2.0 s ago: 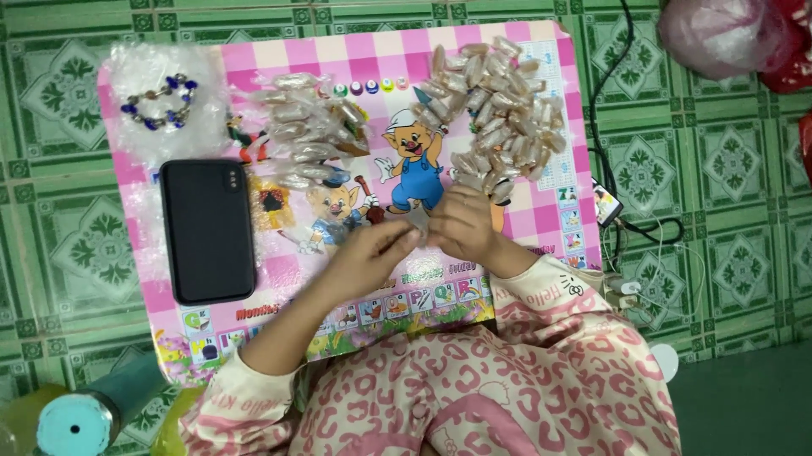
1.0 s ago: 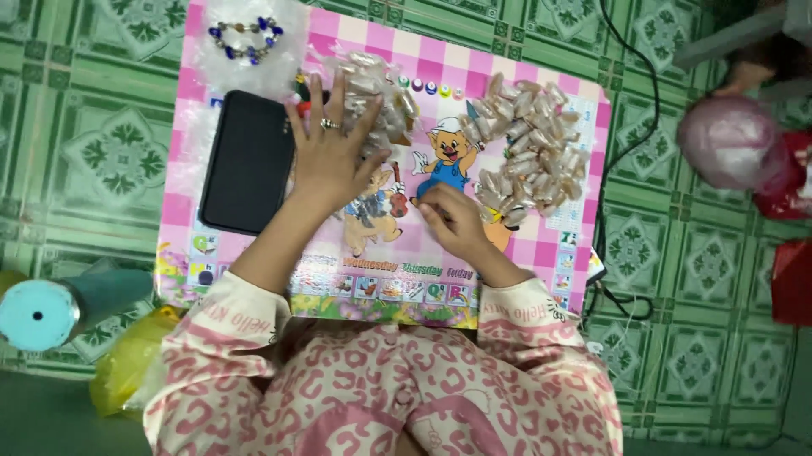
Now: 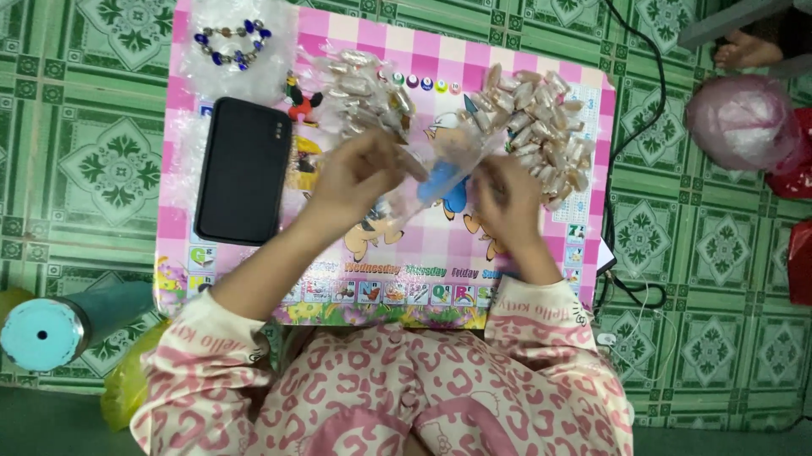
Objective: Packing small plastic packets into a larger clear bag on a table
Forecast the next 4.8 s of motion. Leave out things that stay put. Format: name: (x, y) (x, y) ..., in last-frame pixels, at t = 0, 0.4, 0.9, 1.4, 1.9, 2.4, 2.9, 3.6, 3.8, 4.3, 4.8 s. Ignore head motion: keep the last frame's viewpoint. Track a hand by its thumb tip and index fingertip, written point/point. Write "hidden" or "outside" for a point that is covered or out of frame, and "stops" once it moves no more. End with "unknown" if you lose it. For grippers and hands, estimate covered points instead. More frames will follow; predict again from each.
clear plastic wrapper: (444, 175) (448, 192) (443, 185) (463, 194) (465, 207) (451, 216) stops
small beige candy packet: hidden hidden (509, 152) (447, 203) (449, 208) (442, 214) (440, 209) (449, 214) (447, 214) stops
left hand: (403, 175)/(395, 171) (424, 202)/(433, 185) (406, 174)/(426, 161) (439, 209)/(446, 179) (440, 216)/(448, 192) (445, 226)/(451, 201) (442, 219)/(448, 200) (447, 223)/(454, 202) (444, 225)/(452, 205) stops
right hand: (479, 173)/(479, 163) (471, 167)/(468, 140) (518, 163)/(516, 150) (461, 205)/(461, 197) (449, 211)/(467, 195) (454, 221)/(457, 218) stops

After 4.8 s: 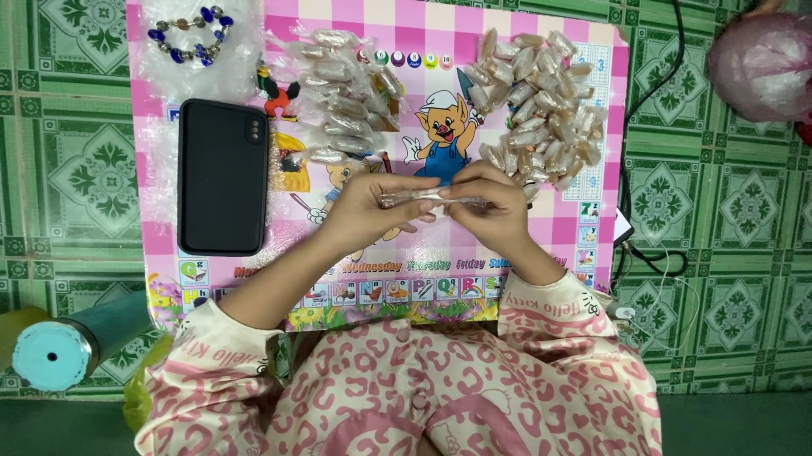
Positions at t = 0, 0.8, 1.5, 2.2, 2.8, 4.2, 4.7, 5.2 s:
clear plastic wrapper: (434, 198) (428, 189) (408, 178) (410, 178) (440, 192) (437, 196) (445, 197) (442, 191)
small beige candy packet: (430, 194) (427, 187) (412, 177) (415, 176) (429, 188) (435, 196) (442, 196) (439, 191)
left hand: (427, 211)/(435, 183) (424, 203)/(431, 181) (406, 190)/(412, 166) (412, 185)/(413, 166) (404, 183)/(411, 170) (419, 192)/(424, 190) (428, 207)/(449, 204) (430, 201)/(438, 197)
right hand: (447, 200)/(444, 195) (444, 194)/(443, 174) (445, 184)/(437, 171) (448, 181)/(441, 167) (444, 206)/(441, 188) (445, 206)/(445, 180) (466, 186)/(458, 200) (459, 185)/(451, 196)

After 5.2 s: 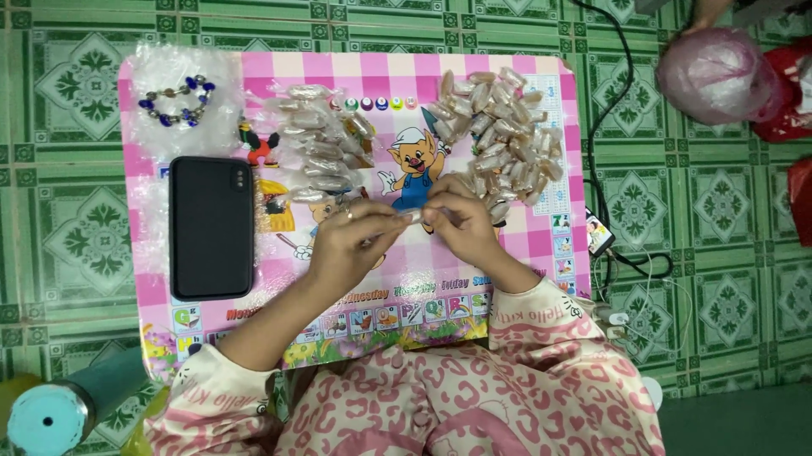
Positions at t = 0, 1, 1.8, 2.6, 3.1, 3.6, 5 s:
clear plastic wrapper: (412, 217) (414, 215) (416, 219) (390, 234) (398, 234) (406, 235) (418, 225)
small beige candy packet: (410, 217) (411, 215) (413, 219) (389, 232) (396, 234) (403, 236) (415, 226)
left hand: (402, 227)/(408, 222) (403, 223)/(408, 214) (400, 230)/(403, 218) (367, 198)/(385, 214) (358, 195)/(377, 211) (414, 244)/(399, 216) (417, 238)/(416, 225)
right hand: (427, 209)/(423, 220) (429, 205)/(425, 212) (434, 204)/(429, 220) (410, 252)/(406, 269) (390, 260)/(395, 275) (425, 260)/(407, 226) (422, 226)/(426, 214)

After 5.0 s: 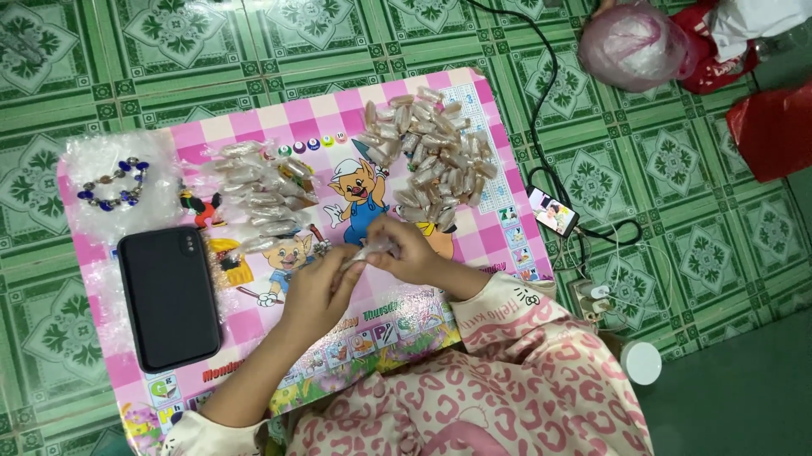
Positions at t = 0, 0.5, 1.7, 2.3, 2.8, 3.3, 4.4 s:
clear plastic wrapper: (363, 253) (363, 265) (361, 268) (371, 272) (366, 272) (283, 233) hidden
small beige candy packet: (360, 255) (361, 265) (360, 270) (373, 280) (365, 272) (283, 233) hidden
left hand: (363, 266)/(362, 253) (355, 263)/(366, 270) (369, 277)/(363, 262) (369, 271)/(361, 305) (376, 280)/(375, 265) (295, 245)/(284, 219) (355, 298)/(340, 253)
right hand: (367, 254)/(370, 241) (368, 261)/(370, 264) (374, 248)/(388, 262) (375, 289)/(387, 276) (382, 245)/(393, 263) (407, 245)/(384, 251) (446, 155)/(441, 159)

